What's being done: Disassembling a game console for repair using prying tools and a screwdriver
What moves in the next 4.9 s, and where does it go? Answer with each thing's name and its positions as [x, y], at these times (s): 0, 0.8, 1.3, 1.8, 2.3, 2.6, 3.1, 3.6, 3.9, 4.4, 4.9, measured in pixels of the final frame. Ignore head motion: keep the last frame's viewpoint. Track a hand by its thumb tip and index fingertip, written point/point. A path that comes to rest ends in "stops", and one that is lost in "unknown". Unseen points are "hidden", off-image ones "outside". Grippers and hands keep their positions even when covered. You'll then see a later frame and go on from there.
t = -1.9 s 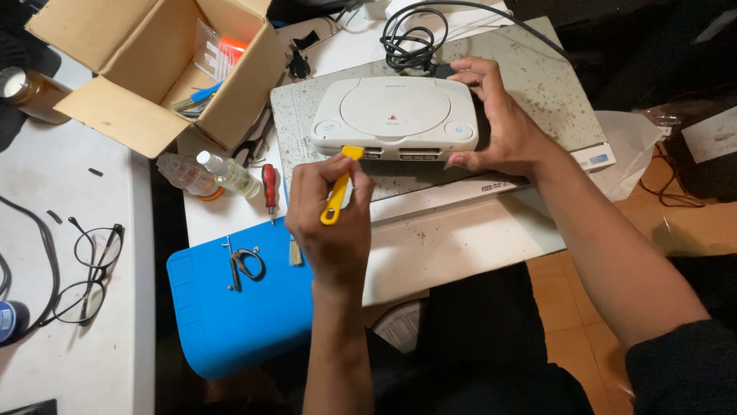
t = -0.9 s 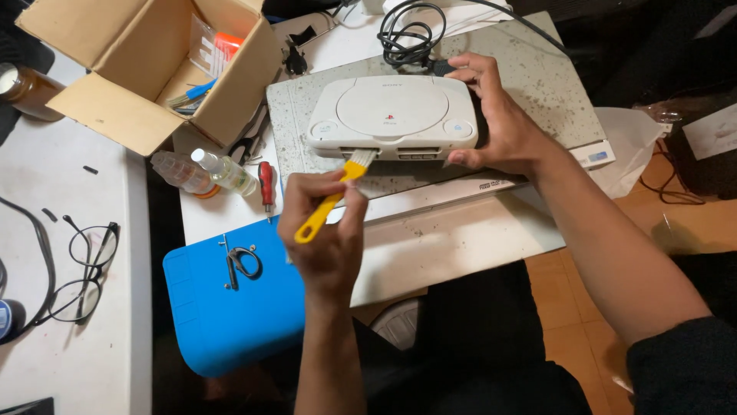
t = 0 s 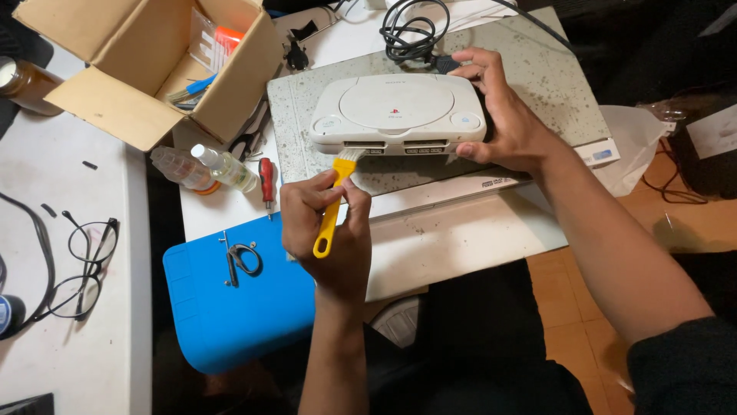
white PlayStation console: [397, 113] [397, 114] [397, 113] [400, 113] [398, 114] [397, 114] [395, 115] [394, 117] [393, 117] [392, 123] [388, 129]
yellow-handled cleaning brush: [335, 201] [343, 201] [355, 196] [414, 200] [413, 203] [411, 201] [420, 206] [420, 208] [413, 210] [361, 210] [327, 121]
left hand: [340, 181]/[338, 196] [349, 177]/[342, 197] [365, 176]/[358, 189] [427, 178]/[416, 190] [425, 180]/[419, 194] [421, 177]/[414, 193] [432, 182]/[423, 200] [430, 185]/[419, 207] [427, 188]/[414, 206] [378, 202]/[341, 199] [332, 121]/[340, 120]
right hand: [459, 149]/[461, 58] [457, 152]/[461, 60] [457, 151]/[461, 62] [460, 148]/[462, 62] [456, 152]/[463, 66] [455, 155]/[462, 67] [453, 158]/[458, 67] [453, 162]/[458, 69] [451, 164]/[456, 68] [445, 183]/[457, 73] [448, 193]/[436, 87]

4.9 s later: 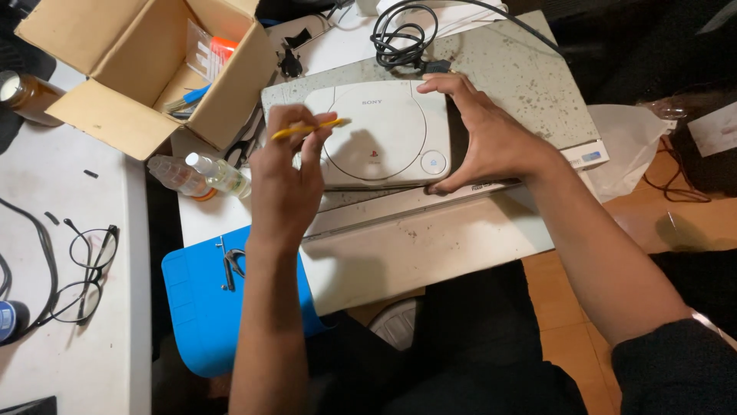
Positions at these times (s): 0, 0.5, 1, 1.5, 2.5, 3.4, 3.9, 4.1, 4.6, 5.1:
yellow-handled cleaning brush: [313, 128] [392, 137] [411, 112] [417, 107] [429, 160] [342, 96] [356, 176] [332, 122] [318, 166] [314, 140]
left hand: [317, 128]/[326, 126] [382, 154]/[397, 140] [388, 125]/[409, 108] [403, 118]/[422, 106] [397, 199]/[433, 173] [343, 100]/[348, 93] [354, 183]/[364, 175] [328, 132]/[336, 121] [322, 169]/[326, 164] [312, 146]/[317, 137]
right hand: [436, 196]/[421, 92] [437, 198]/[425, 87] [435, 195]/[427, 81] [433, 197]/[430, 80] [434, 197]/[429, 84] [440, 193]/[428, 97] [435, 199]/[424, 87] [432, 200]/[425, 86] [435, 195]/[422, 90] [437, 193]/[426, 93]

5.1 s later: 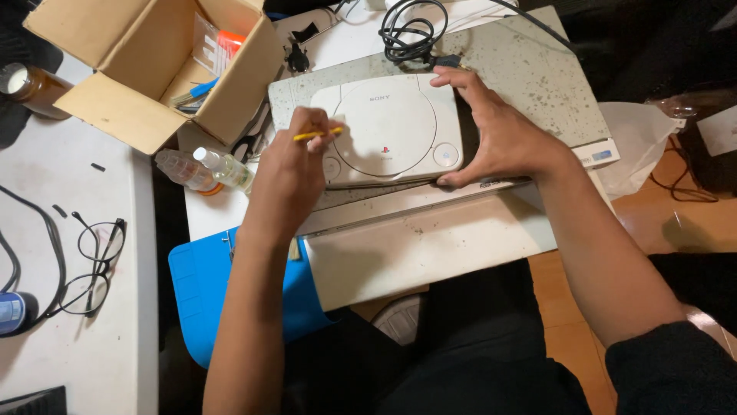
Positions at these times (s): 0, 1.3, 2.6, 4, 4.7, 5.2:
white PlayStation console: [387, 128] [383, 115] [411, 109] [405, 104] [407, 102] [412, 99]
yellow-handled cleaning brush: [321, 134] hidden [305, 110] [307, 127] [283, 152] [290, 148]
left hand: [319, 140]/[324, 131] [324, 138]/[311, 102] [334, 135]/[314, 94] [325, 148]/[298, 124] [315, 147]/[296, 130] [304, 149]/[292, 136]
right hand: [444, 188]/[435, 87] [442, 171]/[458, 59] [454, 134]/[487, 64] [460, 116]/[457, 99] [462, 110]/[463, 95] [485, 116]/[471, 86]

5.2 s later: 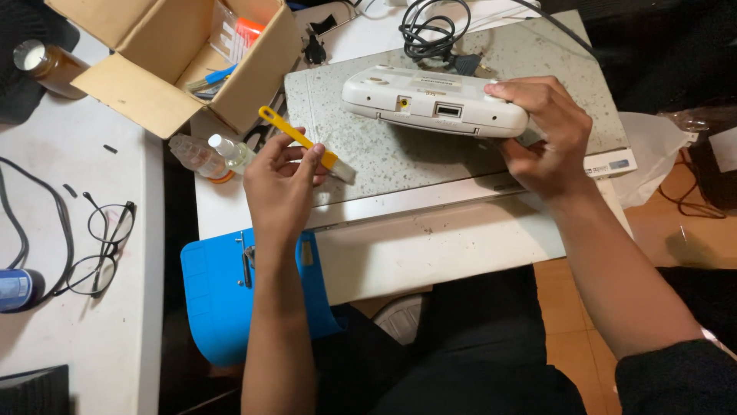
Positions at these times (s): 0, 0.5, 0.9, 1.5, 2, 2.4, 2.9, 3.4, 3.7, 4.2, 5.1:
white PlayStation console: [433, 101] [432, 104] [432, 104] [434, 104] [439, 96] [444, 91] [447, 90] [446, 90] [445, 90] [443, 93] [451, 84]
yellow-handled cleaning brush: [306, 144] [308, 135] [320, 144] [336, 141] [301, 121] [420, 110] [445, 115] [435, 119] [428, 103] [435, 122] [447, 110]
left hand: [320, 146]/[309, 133] [323, 142]/[319, 140] [307, 149]/[302, 142] [338, 156]/[325, 154] [338, 123]/[343, 118] [440, 94]/[453, 97] [456, 99]/[473, 106] [447, 105]/[466, 105] [435, 91]/[455, 95] [440, 104]/[462, 104] [475, 103]/[476, 95]
right hand: [506, 123]/[495, 91] [502, 125]/[493, 96] [500, 123]/[493, 95] [497, 121]/[494, 95] [501, 122]/[507, 82] [485, 117]/[511, 79] [504, 119]/[509, 81] [502, 115]/[508, 79] [502, 116]/[507, 80] [505, 117]/[506, 82] [493, 111]/[517, 76]

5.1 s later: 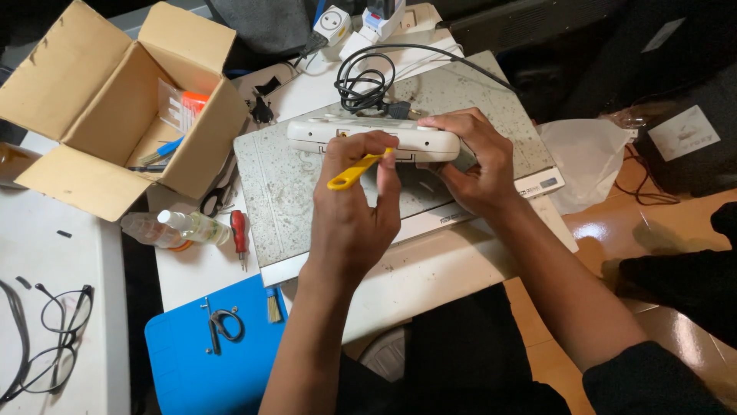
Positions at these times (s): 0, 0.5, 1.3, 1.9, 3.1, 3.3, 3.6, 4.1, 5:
yellow-handled cleaning brush: [360, 168] [339, 163] [351, 157] [286, 153] [301, 150] [302, 155] [302, 163] [308, 164] [312, 157]
left hand: [386, 157]/[384, 153] [357, 154]/[361, 157] [361, 143]/[372, 152] [319, 144]/[310, 151] [320, 136]/[316, 149] [330, 142]/[329, 151] [322, 143]/[330, 149] [325, 139]/[337, 139] [330, 135]/[344, 137]

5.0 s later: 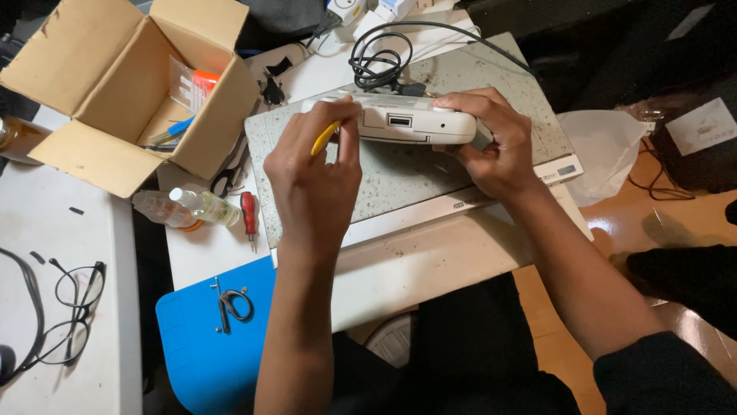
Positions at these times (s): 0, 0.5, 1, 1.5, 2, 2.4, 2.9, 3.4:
white PlayStation console: [389, 119] [386, 118] [380, 122] [375, 131] [377, 133] [376, 133] [382, 129] [386, 134]
yellow-handled cleaning brush: [327, 135] [336, 147] [362, 157] [368, 169] [304, 142] [270, 148] [371, 116] [266, 114]
left hand: [346, 112]/[362, 113] [374, 122]/[379, 129] [384, 131]/[403, 137] [386, 167]/[397, 172] [322, 146]/[323, 145] [290, 155]/[289, 148] [406, 125]/[407, 116] [275, 153]/[254, 113]
right hand: [429, 136]/[441, 101] [427, 138]/[438, 102] [427, 135]/[432, 112] [417, 154]/[431, 145] [415, 159]/[424, 155] [419, 156]/[424, 155] [421, 154]/[426, 155] [457, 142]/[456, 109]

